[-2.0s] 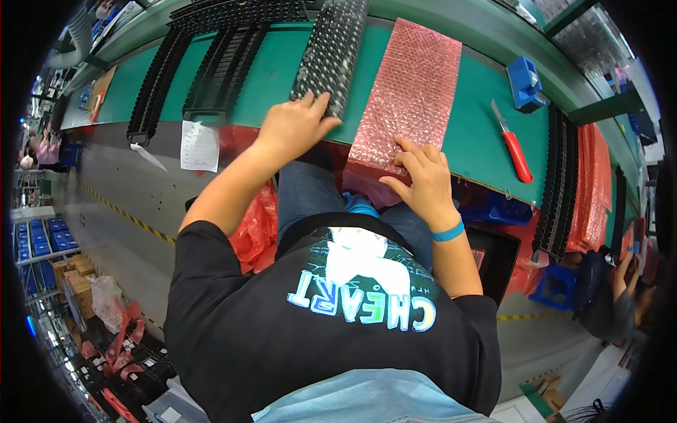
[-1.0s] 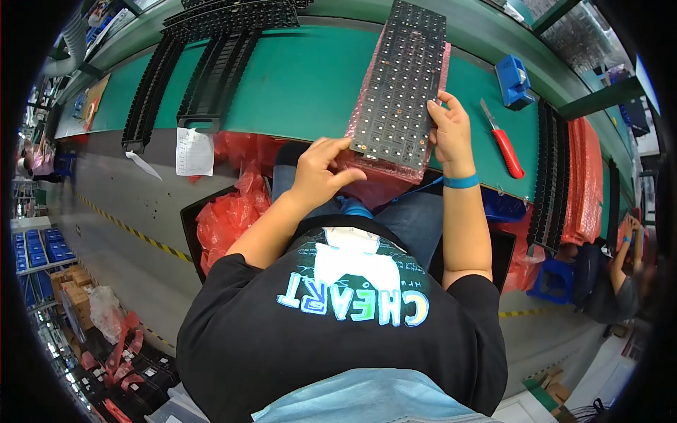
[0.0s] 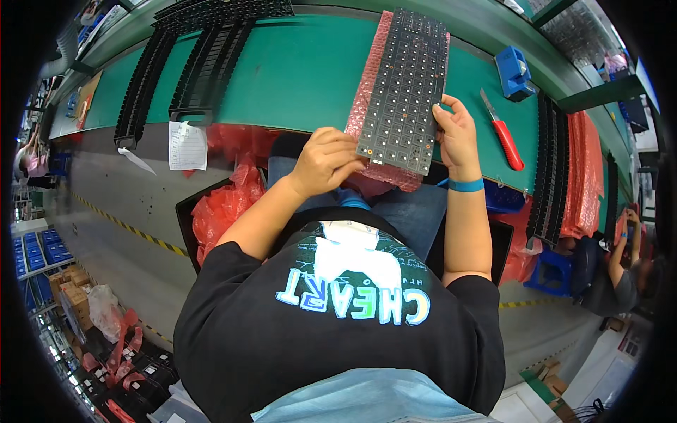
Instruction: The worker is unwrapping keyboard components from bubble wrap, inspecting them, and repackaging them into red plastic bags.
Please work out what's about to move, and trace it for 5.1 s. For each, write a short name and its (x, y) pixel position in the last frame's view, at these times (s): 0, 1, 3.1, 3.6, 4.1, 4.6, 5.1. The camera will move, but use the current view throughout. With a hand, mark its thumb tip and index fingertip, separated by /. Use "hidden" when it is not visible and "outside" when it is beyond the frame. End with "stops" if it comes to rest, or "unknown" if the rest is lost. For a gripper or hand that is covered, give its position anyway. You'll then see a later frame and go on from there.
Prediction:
black keyboard circuit board: (405, 93) (395, 93) (450, 57) hidden hidden hidden hidden
pink bubble-wrapped bundle of boards: (396, 97) (396, 97) (447, 62) (435, 19) (375, 93) (378, 87) (371, 90)
left hand: (359, 171)/(361, 163) (350, 167)/(345, 148) (357, 176)/(363, 175) (363, 156)/(366, 152) (351, 157)/(356, 146) (349, 168)/(355, 157) (348, 165)/(353, 161)
right hand: (435, 107)/(434, 97) (420, 113)/(432, 100) outside (491, 46)/(483, 32) (370, 162)/(375, 152) (365, 164)/(378, 140) (408, 179)/(409, 183)

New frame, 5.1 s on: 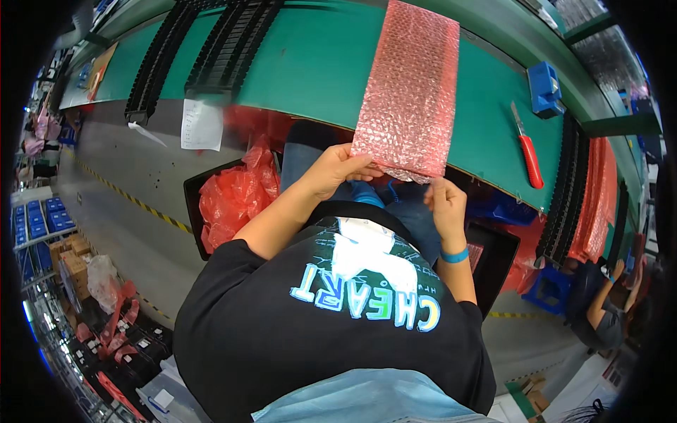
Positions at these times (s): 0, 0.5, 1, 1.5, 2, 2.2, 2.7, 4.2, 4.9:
long pink bubble wrap strip: hidden hidden (219, 233) (183, 273) (301, 182) (283, 187) (304, 175) (423, 202) (351, 181)
left hand: (369, 162)/(375, 157) (368, 160)/(369, 163) (222, 238)/(218, 242) (168, 259)/(162, 253) (263, 190)/(278, 194) (245, 217)/(258, 217) (213, 212)/(220, 200) (316, 189)/(323, 174) (245, 181)/(249, 203)
right hand: (427, 182)/(428, 187) (435, 164)/(428, 168) (389, 189)/(386, 193) (321, 206)/(319, 204) (319, 173)/(321, 174) (341, 169)/(340, 162) (451, 150)/(443, 131) (557, 278)/(549, 288) (505, 173)/(485, 143)

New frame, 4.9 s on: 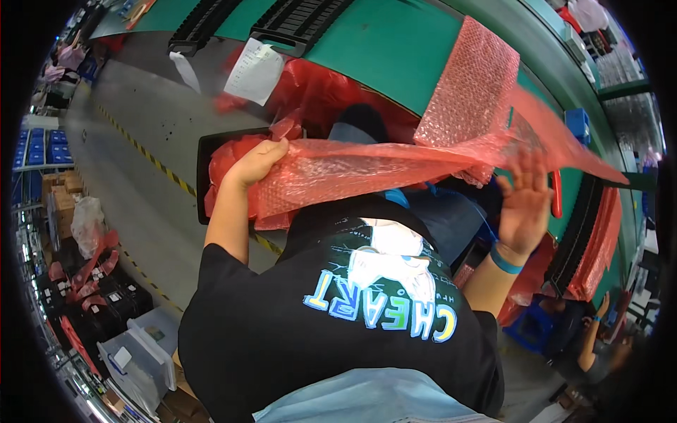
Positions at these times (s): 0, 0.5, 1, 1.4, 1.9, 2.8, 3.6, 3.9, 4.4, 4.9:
pink bubble-wrapped bundle of boards: (471, 90) (471, 90) (471, 90) (471, 90) (471, 90) (471, 90) (471, 90) (471, 90) (473, 98) (467, 39)
long pink bubble wrap strip: (407, 164) (405, 170) (353, 168) (341, 155) (322, 150) (341, 146) (396, 187) (399, 186) (406, 185) (350, 146)
left hand: (284, 142)/(281, 166) (277, 184)/(281, 186) (278, 171)/(274, 152) (325, 124)/(327, 105) (299, 122)/(308, 119) (359, 185)/(370, 165) (397, 173)/(401, 169) (406, 167)/(414, 160) (422, 138)/(425, 139) (399, 63)/(400, 61)
right hand: (545, 188)/(530, 159) (424, 171)/(416, 157) (417, 147)/(416, 127) (350, 169)/(354, 137) (362, 156)/(350, 141) (364, 153)/(346, 141) (440, 184)/(428, 183) (446, 187)/(437, 184) (457, 185)/(449, 179) (470, 185)/(466, 178)

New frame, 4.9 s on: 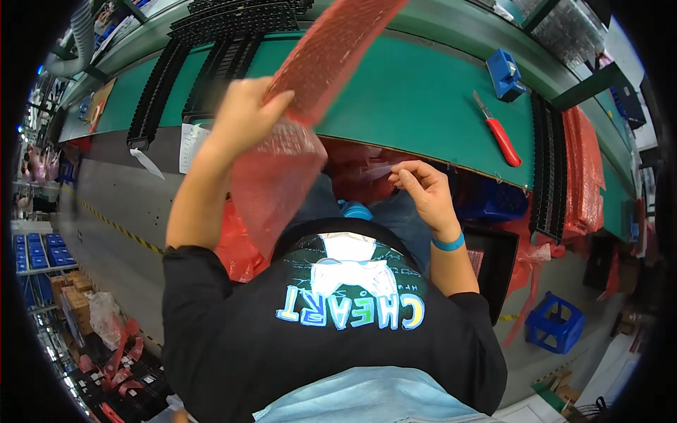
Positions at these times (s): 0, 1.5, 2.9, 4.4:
pink bubble-wrapped bundle of boards: (333, 51) (356, 107) (355, 106) (347, 111)
long pink bubble wrap strip: (273, 185) (275, 158) (246, 172) (243, 178)
left hand: (285, 102)/(289, 99) (308, 164)/(299, 132) (317, 163)/(303, 132) (326, 153)/(309, 124)
right hand: (399, 176)/(394, 172) (451, 86)/(453, 80) (480, 97)/(483, 99) (370, 121)/(393, 136)

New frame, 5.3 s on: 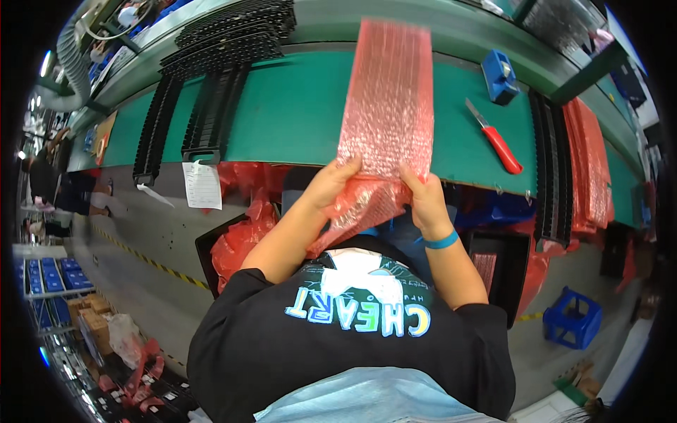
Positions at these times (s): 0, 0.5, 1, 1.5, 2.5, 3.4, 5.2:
pink bubble-wrapped bundle of boards: (388, 100) (375, 117) stops
long pink bubble wrap strip: (358, 209) (343, 211) (343, 219) (345, 214) stops
black keyboard circuit board: (220, 58) (220, 58) (220, 58) (205, 49) (403, 101) (383, 111) (413, 114)
left hand: (360, 157)/(371, 151) (343, 216)/(349, 197) (233, 65)/(253, 80) (240, 35)/(236, 47) (340, 185)/(339, 188) (350, 182)/(357, 182) (345, 191)/(343, 192)
right hand: (403, 173)/(395, 169) (390, 198)/(384, 194) (381, 227)/(384, 217) (402, 236)/(405, 224) (433, 123)/(426, 119) (408, 138)/(421, 121) (446, 126)/(435, 121)

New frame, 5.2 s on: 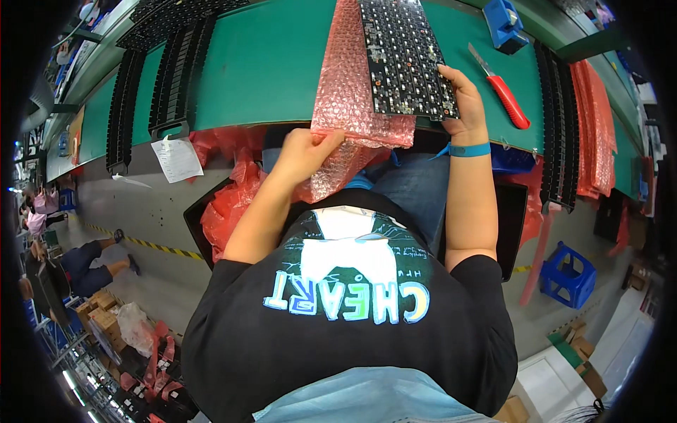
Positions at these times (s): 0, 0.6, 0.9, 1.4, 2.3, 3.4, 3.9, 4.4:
pink bubble-wrapped bundle of boards: (358, 69) (358, 69) (358, 69) (358, 69) (358, 69) (381, 59) (340, 19) hidden
long pink bubble wrap strip: (333, 169) (324, 179) (324, 179) (324, 179) (324, 179) (308, 194) (278, 188) (324, 93)
black keyboard circuit board: (406, 55) (407, 64) (379, 55) (377, 63) (370, 58) (394, 54) (398, 18) hidden
left hand: (331, 146)/(328, 147) (363, 140)/(360, 120) (371, 119)/(353, 55) (351, 107)/(353, 69) (345, 142)/(343, 109) (370, 137)/(361, 108) (351, 146)/(346, 118) (297, 153)/(299, 148)
right hand: (443, 70)/(430, 63) (443, 75)/(431, 68) (386, 75)/(376, 61) (399, 34)/(398, 27) (396, 60)/(413, 53) outside outside unknown

